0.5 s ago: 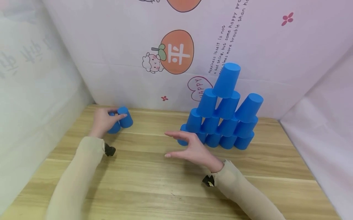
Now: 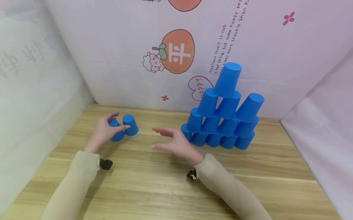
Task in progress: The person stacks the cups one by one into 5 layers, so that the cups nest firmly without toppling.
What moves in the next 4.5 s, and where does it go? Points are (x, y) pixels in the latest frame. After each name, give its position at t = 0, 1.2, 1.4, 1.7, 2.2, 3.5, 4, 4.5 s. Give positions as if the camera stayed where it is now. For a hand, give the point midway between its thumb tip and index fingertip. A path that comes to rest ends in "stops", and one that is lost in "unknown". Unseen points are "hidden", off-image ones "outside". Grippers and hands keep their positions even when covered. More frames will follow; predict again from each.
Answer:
blue plastic cup: (130, 125) (130, 125) (130, 125) (130, 128) (141, 128) (275, 80) (255, 81) (252, 82)
blue plastic cup: (116, 130) (114, 129) (114, 129) (114, 128) (115, 129) (114, 129) (114, 129) (132, 113)
left hand: (127, 119) (114, 123) (114, 123) (115, 123) (114, 123) (114, 123) (114, 123) (133, 107)
right hand: (156, 137) (133, 120) (132, 120) (131, 122) (142, 126) (288, 68) (266, 70) (262, 75)

